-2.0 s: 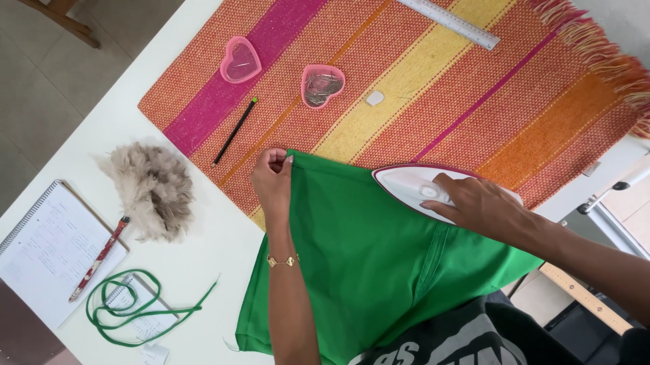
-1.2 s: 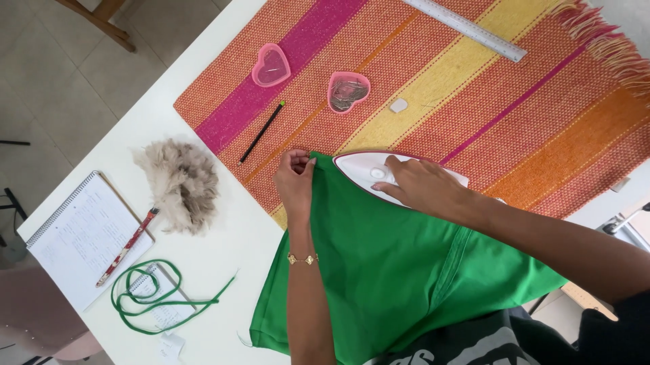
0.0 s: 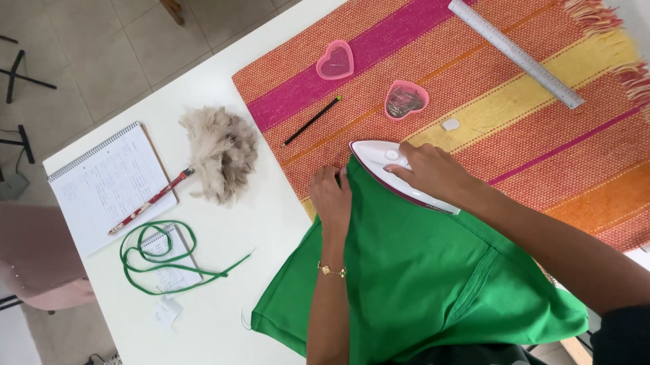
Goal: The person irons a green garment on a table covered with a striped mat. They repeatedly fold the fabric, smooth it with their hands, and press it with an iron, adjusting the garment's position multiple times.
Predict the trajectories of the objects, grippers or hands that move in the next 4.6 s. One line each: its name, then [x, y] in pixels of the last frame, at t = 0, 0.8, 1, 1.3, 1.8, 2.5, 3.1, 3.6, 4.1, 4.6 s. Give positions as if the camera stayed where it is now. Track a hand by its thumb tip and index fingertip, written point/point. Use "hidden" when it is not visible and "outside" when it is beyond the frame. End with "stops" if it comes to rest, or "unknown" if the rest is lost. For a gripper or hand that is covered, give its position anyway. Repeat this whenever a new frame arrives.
white and magenta iron: [404, 174] [403, 174] [407, 174] [430, 195] [480, 224] [500, 229] [431, 190] [424, 188] outside outside
green garment: [411, 272] [412, 274] [412, 271] [409, 272] [403, 269] [406, 268] [414, 271] [423, 276] [424, 263] [432, 269]
left hand: [344, 170]/[341, 174] [344, 169]/[341, 174] [344, 168]/[341, 173] [354, 157]/[346, 166] [360, 151]/[350, 158] [362, 152]/[350, 156] [353, 153]/[351, 151] [339, 160]/[342, 146] [356, 153]/[351, 155] [358, 166]/[359, 156]
right hand: [387, 167]/[402, 156] [387, 169]/[400, 157] [392, 175]/[406, 160] [416, 191]/[429, 178] [472, 223]/[486, 214] [495, 229]/[510, 219] [421, 184]/[435, 175] [414, 188]/[425, 173] outside outside

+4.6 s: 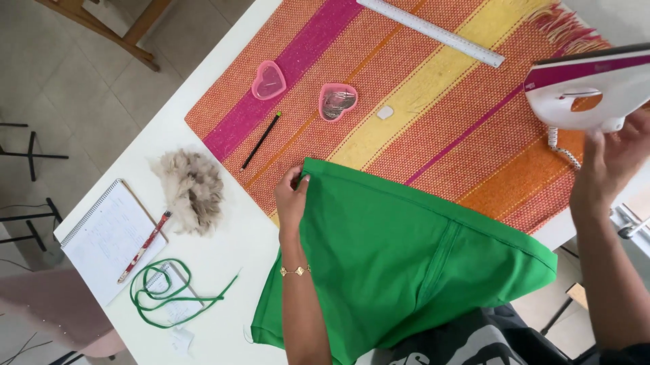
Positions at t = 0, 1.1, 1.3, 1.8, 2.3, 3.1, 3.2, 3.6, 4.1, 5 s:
white and magenta iron: [591, 91] [570, 95] stops
green garment: [391, 259] [362, 254] [363, 254] [366, 254] [370, 254] [371, 255] [371, 256] [370, 258] [371, 261] [369, 289]
left hand: [308, 177]/[308, 167] [309, 157]/[307, 154] [308, 156]/[308, 154] [308, 156]/[309, 155] [309, 153]/[311, 152] [308, 150]/[313, 148] [308, 150]/[313, 148] [306, 154]/[313, 148] [313, 163]/[308, 158] [253, 221]/[248, 220]
right hand: [599, 133]/[619, 123] [312, 150]/[305, 142] [311, 151]/[304, 144] [318, 150]/[309, 137] [326, 157]/[321, 141] [322, 158]/[323, 148] [320, 158]/[324, 148] [320, 165]/[320, 153] [332, 187]/[328, 174] [521, 272]/[524, 256]

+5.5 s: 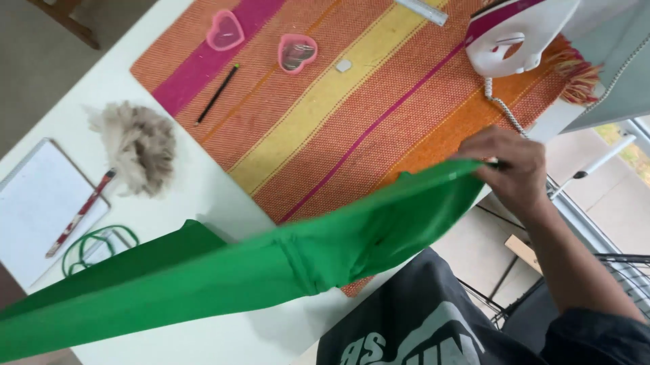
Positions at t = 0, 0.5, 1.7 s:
green garment: [274, 266] [248, 268] [276, 229]
right hand: [461, 164]/[453, 158] [439, 231]/[433, 232] [426, 188]/[420, 199]

